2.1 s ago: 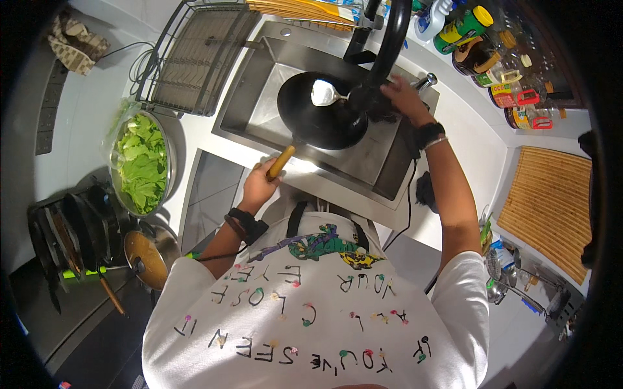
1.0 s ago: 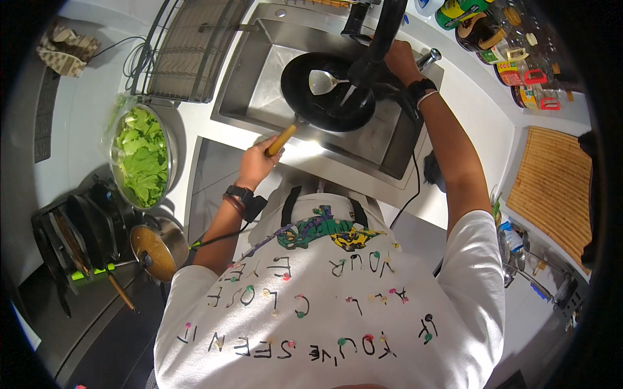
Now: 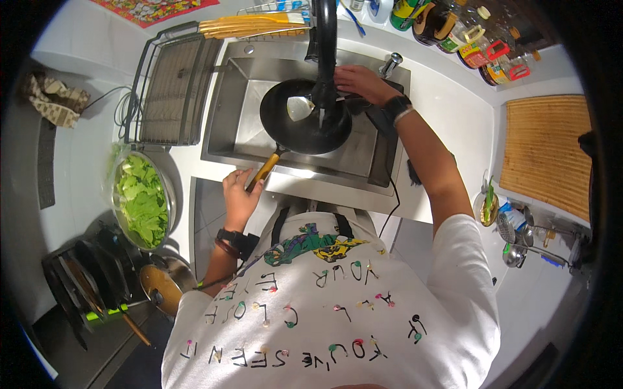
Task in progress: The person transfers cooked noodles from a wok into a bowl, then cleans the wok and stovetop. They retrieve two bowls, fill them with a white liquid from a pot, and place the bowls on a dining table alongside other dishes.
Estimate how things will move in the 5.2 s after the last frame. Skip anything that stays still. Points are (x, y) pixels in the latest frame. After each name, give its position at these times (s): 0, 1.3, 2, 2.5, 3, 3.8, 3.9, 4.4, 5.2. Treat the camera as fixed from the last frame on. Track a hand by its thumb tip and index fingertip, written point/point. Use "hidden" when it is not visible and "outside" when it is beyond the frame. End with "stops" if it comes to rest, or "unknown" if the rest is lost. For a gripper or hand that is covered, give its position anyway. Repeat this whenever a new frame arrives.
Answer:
black wok with wooden handle: (305, 119) (329, 135) stops
dark gray cloth: (415, 172) (427, 217) (437, 337) (456, 317) (456, 309) (487, 284) (483, 287) (465, 310) (458, 334)
metal dish of noodles: hidden (471, 277) (471, 277) (471, 277) (470, 275) (474, 259) (475, 254) (477, 248) (477, 248)
left hand: (261, 183)/(252, 170) (353, 254)/(363, 247) (410, 270)/(415, 267) (428, 286)/(427, 280) (447, 275)/(448, 277) (454, 250)/(450, 249) (455, 246)/(451, 245) (455, 270)/(457, 267) (443, 285)/(451, 281)
right hand: (343, 71)/(334, 73) (405, 191)/(407, 189) (433, 325)/(433, 329) (447, 300)/(461, 301) (448, 297)/(457, 303) (472, 271)/(482, 269) (464, 275)/(475, 271) (453, 300)/(457, 293) (453, 336)/(451, 340)

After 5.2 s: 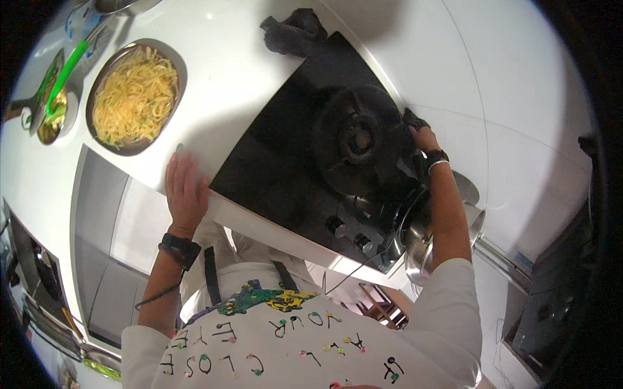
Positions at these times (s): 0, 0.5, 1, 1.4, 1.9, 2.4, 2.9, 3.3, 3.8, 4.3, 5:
dark gray cloth: (413, 121) (393, 84) (311, 35) (272, 82) (280, 92) (289, 59) (312, 11) (276, 49) (221, 97) (322, 29) (191, 153)
dark gray cloth: (294, 33) (294, 33) (274, 39) (227, 69) (232, 65) outside (229, 24) stops
left hand: (199, 178)/(194, 161) (202, 180)/(200, 166) (206, 176)/(204, 165) (202, 169)/(201, 154) (232, 87)/(231, 62) (250, 16)/outside (190, 243)/(192, 237) (165, 228)/(173, 226) (175, 173)/(193, 177) (178, 176)/(194, 178) (188, 177)/(206, 183)
right hand: (410, 131)/(417, 135) (402, 102)/(398, 96) (328, 5)/(336, 8) (276, 76)/(277, 68) (275, 111)/(304, 78) (302, 59)/(316, 59) (315, 22)/(319, 3) (280, 59)/(280, 36) (234, 112)/(213, 92) (326, 21)/(320, 17) (202, 170)/(185, 148)

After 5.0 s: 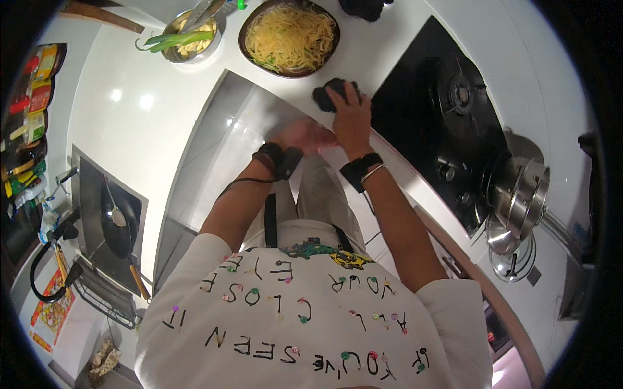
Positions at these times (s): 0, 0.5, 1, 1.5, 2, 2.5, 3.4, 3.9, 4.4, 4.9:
dark gray cloth: (333, 94) (352, 120) (419, 165) (426, 187) (467, 160) (455, 138) (352, 180) (360, 122) (181, 120) (169, 108)
left hand: (319, 121)/(333, 130) (319, 122)/(330, 123) (323, 144)/(323, 149) (330, 187)/(331, 195) (343, 210)/(346, 217) (315, 221)/(320, 228) (351, 162)/(351, 147) (272, 191)/(279, 208) (158, 257)/(162, 264) (118, 244)/(124, 233)
right hand: (340, 111)/(329, 89) (346, 137)/(347, 119) (415, 173)/(424, 161) (425, 192)/(429, 181) (467, 162)/(466, 157) (453, 141)/(452, 139) (361, 181)/(355, 169) (371, 120)/(366, 106) (187, 105)/(183, 91) (182, 113)/(177, 91)

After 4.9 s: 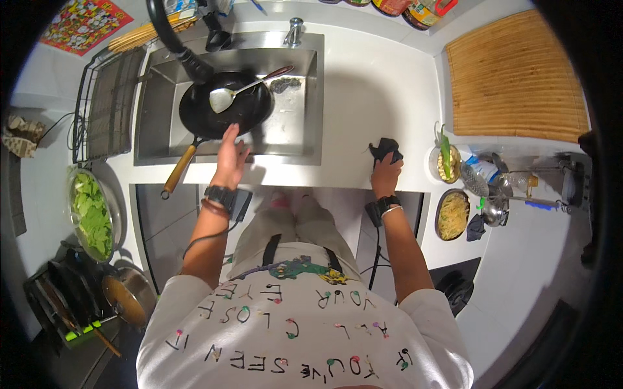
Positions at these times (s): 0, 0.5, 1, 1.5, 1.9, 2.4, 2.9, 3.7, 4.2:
dark gray cloth: (385, 151) (364, 48) (353, 155) (237, 168) (244, 141) (152, 193) (363, 158) (367, 139) (367, 139)
left hand: (235, 128)/(234, 125) (244, 174)/(249, 171) (207, 208)/(215, 204) (178, 229)/(187, 226) (161, 231)/(168, 241) (159, 239)/(163, 247) (190, 212)/(192, 217) (325, 211)/(323, 206) (377, 206)/(375, 204)
right hand: (379, 160)/(394, 151) (367, 58)/(367, 45) (354, 168)/(351, 149) (245, 180)/(230, 164) (242, 153)/(238, 138) (151, 193)/(146, 183) (362, 166)/(367, 157) (440, 230)/(435, 224) (430, 230)/(427, 226)

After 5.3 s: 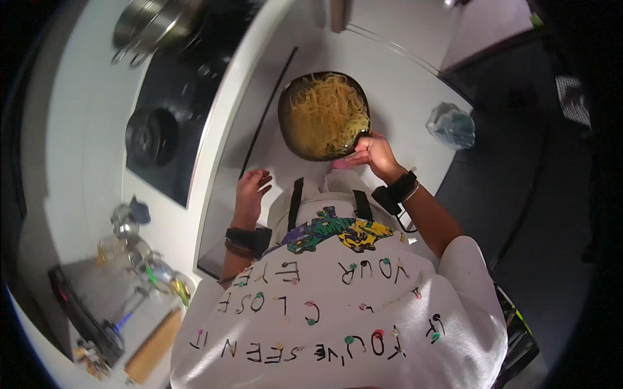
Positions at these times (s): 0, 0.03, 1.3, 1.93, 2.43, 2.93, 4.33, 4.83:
metal dish of noodles: (324, 116) (347, 106) (426, 71) (414, 105) (411, 105) (452, 89) (398, 123) hidden
left hand: (259, 172)/(263, 170) (271, 159)/(275, 158) (316, 103)/(321, 103) (305, 139)/(308, 139) (300, 131)/(303, 132) (267, 147)/(270, 148) (232, 210)/(237, 207) (213, 292)/(217, 291)
right hand: (358, 143)/(354, 140) (374, 133)/(370, 132) (438, 95)/(438, 99) (429, 128)/(428, 129) (424, 137)/(423, 133) (460, 121)/(461, 122) (312, 94)/(325, 95) (250, 188)/(254, 183)

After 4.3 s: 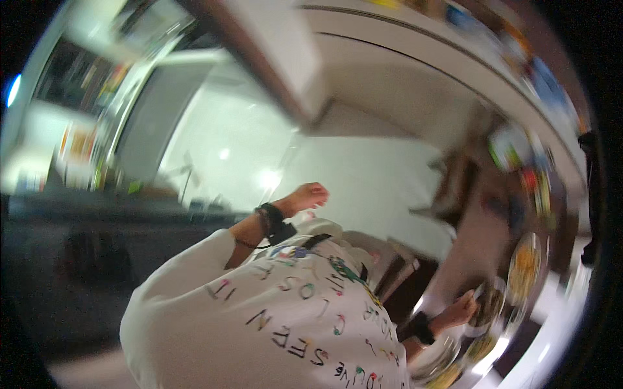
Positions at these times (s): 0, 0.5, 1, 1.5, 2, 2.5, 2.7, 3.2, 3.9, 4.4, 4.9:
gray dish drawer: hidden (208, 53) (208, 53) (208, 53) (208, 53) (208, 53) (208, 53) (208, 53) (205, 49) (196, 40) (172, 60)
left hand: (323, 196)/(326, 198) (184, 162)/(187, 164) (190, 131)/(194, 134) (169, 102)/(173, 103) (144, 83)/(150, 84) (74, 86)/(77, 81) (62, 69)/(65, 66) (61, 77)/(65, 73) (95, 79)/(98, 76) (110, 70)/(111, 69) (120, 64)/(121, 64)
right hand: (470, 294)/(465, 298) (348, 201)/(355, 204) (329, 144)/(336, 146) (234, 67)/(239, 67) (149, 65)/(149, 65) (183, 59)/(184, 59) (174, 54)/(175, 53) (137, 67)/(137, 67) (187, 34)/(191, 32) (185, 36)/(184, 38) (167, 55)/(169, 59)

